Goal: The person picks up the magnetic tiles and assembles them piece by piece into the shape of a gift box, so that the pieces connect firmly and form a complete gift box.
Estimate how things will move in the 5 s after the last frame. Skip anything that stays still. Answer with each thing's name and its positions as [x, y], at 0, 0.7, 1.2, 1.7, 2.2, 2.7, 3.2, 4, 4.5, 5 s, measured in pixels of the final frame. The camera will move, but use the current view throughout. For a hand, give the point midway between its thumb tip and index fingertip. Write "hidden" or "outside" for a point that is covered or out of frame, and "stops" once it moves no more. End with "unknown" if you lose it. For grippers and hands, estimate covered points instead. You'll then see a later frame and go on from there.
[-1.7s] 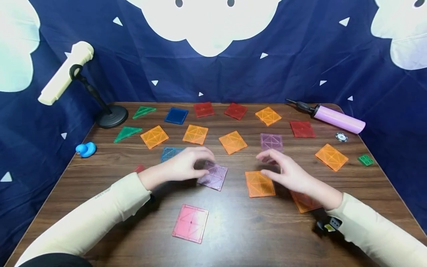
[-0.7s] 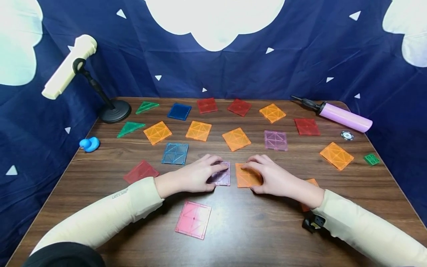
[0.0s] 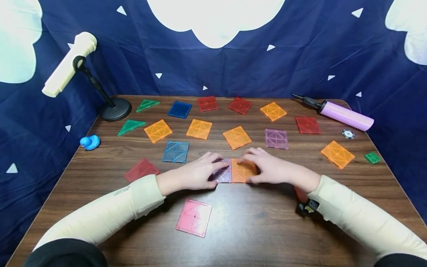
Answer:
orange square magnetic tile: [199, 129] [199, 129] [199, 129] [199, 129] [201, 129] [202, 131] [214, 139] [220, 143] stops
left hand: [218, 173] [220, 173] [221, 170] [221, 167] [204, 132] [199, 133] [209, 143] [216, 148] [222, 156] [223, 163]
right hand: [236, 170] [227, 142] [233, 144] [234, 146] [234, 161] [234, 164] [234, 163] [235, 163] [256, 146] [266, 141]

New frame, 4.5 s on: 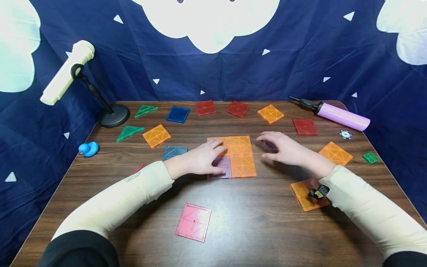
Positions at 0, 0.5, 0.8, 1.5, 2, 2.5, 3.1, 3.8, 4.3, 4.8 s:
purple square magnetic tile: [272, 142] [273, 141] [265, 144] stops
orange square magnetic tile: [310, 195] [310, 195] [310, 195] [310, 195] [310, 195] [305, 192] [275, 172] [269, 167] stops
right hand: [254, 148] [264, 144] [257, 147] [256, 145] [296, 175] [297, 198] [265, 177] [257, 172] [255, 169] [251, 167]

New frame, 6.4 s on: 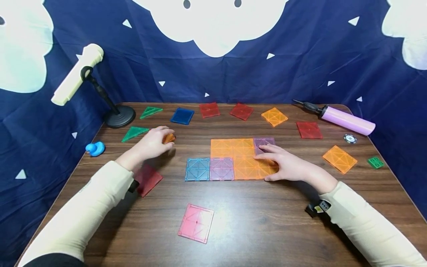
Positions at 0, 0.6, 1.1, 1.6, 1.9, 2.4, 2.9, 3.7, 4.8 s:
orange square magnetic tile: [163, 138] [182, 143] [196, 146] [200, 149] stops
red square magnetic tile: [242, 111] [242, 111] [242, 111] [242, 111] [242, 111] [242, 111] [241, 112] [241, 126] [241, 131]
left hand: [168, 139] [181, 147] [193, 153] [201, 159] [207, 168] stops
right hand: [255, 169] [255, 169] [255, 168] [255, 168] [255, 168] [248, 130] [235, 112] [233, 127] [239, 138]

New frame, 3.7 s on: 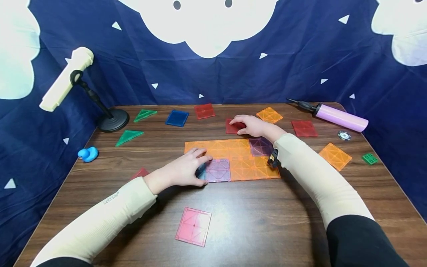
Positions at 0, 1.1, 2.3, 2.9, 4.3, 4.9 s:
red square magnetic tile: [204, 111] [204, 111] [206, 113] [217, 132] stops
pinkish red square magnetic tile: [193, 227] [193, 227] [193, 227] [193, 227] [221, 208] [247, 195]
left hand: [204, 170] [204, 171] [202, 122] [210, 142] [214, 215] [242, 198]
right hand: [228, 128] [234, 138] [251, 167] stops

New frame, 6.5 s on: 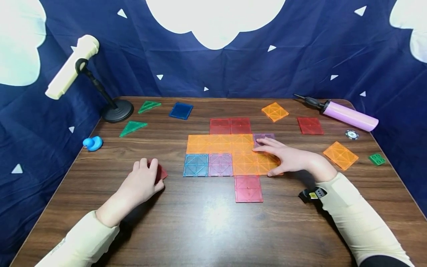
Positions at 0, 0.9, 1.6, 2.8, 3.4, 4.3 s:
purple square magnetic tile: [265, 142] [265, 142] [265, 142] [262, 137] [259, 136] [258, 135]
orange square magnetic tile: [270, 163] [270, 163] [270, 163] [267, 159] [264, 157] [262, 155]
pinkish red square magnetic tile: [248, 189] [248, 189] [248, 189] [250, 179] [251, 172] [250, 171]
red square magnetic tile: [151, 177] [220, 190] [223, 189] [222, 179] [221, 172] [221, 171]
left hand: [150, 175] [220, 194] [230, 194] [237, 179] [237, 174] [200, 142]
right hand: [255, 162] [256, 162] [256, 158] [267, 138] [257, 140] [255, 140]

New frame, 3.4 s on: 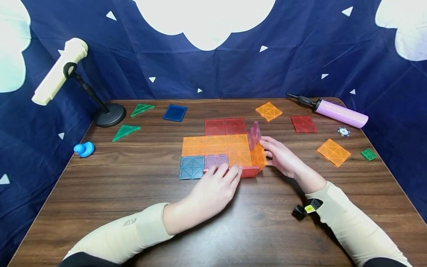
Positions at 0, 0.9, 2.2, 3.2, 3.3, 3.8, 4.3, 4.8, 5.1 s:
purple square magnetic tile: [216, 163] [216, 163] [216, 163] [217, 161] [215, 159] [211, 148] [211, 146] stops
orange square magnetic tile: [240, 162] [240, 162] [240, 162] [241, 161] [240, 162] [223, 163] [219, 162] [215, 162] [214, 161]
orange square magnetic tile: [238, 144] [238, 144] [238, 144] [239, 144] [242, 145] [240, 152] [239, 153] [238, 158] [238, 159]
orange square magnetic tile: [216, 145] [216, 145] [216, 145] [218, 144] [220, 142] [227, 139] [230, 139] [233, 141] [234, 142]
purple square magnetic tile: [254, 136] [253, 135] [253, 136] [254, 136] [256, 138] [251, 159] [249, 162] [246, 167] [244, 169]
orange square magnetic tile: [260, 156] [257, 155] [258, 156] [257, 156] [255, 159] [227, 172] [223, 173] [218, 173] [216, 172]
light blue square magnetic tile: [191, 168] [191, 168] [203, 159] [202, 155] [201, 151] [203, 132] [205, 130] [209, 129] [210, 127]
orange square magnetic tile: [193, 146] [193, 146] [203, 138] [204, 134] [207, 131] [223, 124] [226, 124] [231, 125] [233, 125]
red square magnetic tile: [236, 126] [236, 126] [236, 126] [239, 126] [243, 128] [256, 141] [261, 149] [263, 157] [263, 160]
red square magnetic tile: [215, 127] [215, 127] [215, 127] [218, 127] [222, 126] [245, 129] [249, 132] [254, 138] [256, 140]
pinkish red square magnetic tile: [247, 172] [246, 171] [246, 171] [243, 172] [239, 173] [209, 167] [205, 164] [201, 161] [200, 159]
red square magnetic tile: [218, 174] [218, 173] [218, 173] [215, 171] [212, 168] [198, 146] [197, 143] [198, 138] [198, 136]
left hand: [234, 175] [195, 144] [193, 146] [195, 156] [194, 153] [187, 130] [188, 138] [192, 142] [194, 139]
right hand: [253, 140] [251, 140] [251, 140] [250, 124] [253, 126] [259, 146] [263, 126] [267, 133] [266, 141]

